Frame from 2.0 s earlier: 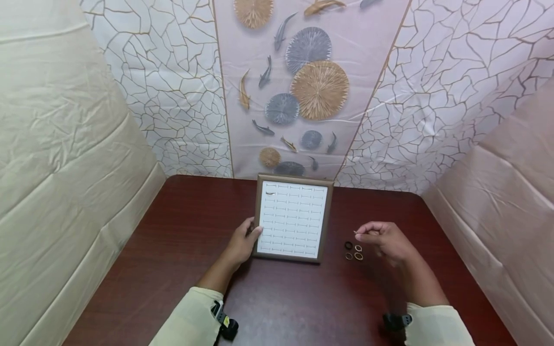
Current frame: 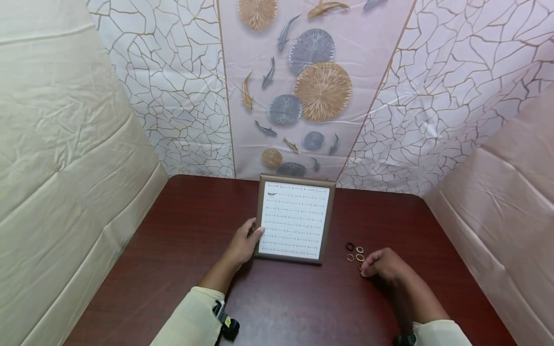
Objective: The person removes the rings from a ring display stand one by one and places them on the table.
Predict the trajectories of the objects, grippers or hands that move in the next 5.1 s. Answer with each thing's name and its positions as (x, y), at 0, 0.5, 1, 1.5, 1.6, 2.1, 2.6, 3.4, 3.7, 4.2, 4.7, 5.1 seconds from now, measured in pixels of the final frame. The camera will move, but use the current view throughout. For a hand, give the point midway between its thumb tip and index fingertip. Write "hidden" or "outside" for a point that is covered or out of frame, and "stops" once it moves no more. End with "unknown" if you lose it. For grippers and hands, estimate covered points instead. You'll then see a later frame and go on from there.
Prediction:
right hand: (368, 271) (367, 267) (357, 253) (340, 239) (337, 237) (326, 228) (306, 218) (282, 200) (275, 196) (275, 196) (275, 197) (278, 200)

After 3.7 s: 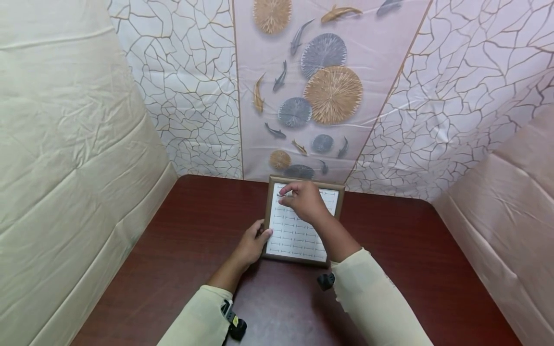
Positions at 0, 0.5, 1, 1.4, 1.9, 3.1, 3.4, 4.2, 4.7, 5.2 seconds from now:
dark gold ring: (281, 195) (280, 196) (280, 198) (282, 201) (298, 205) (331, 222) (340, 229) (355, 258) (359, 273) (359, 274)
right hand: (284, 198) (284, 197) (284, 199) (287, 201) (302, 205) (336, 224) (345, 230) (360, 259) (365, 272) (364, 274)

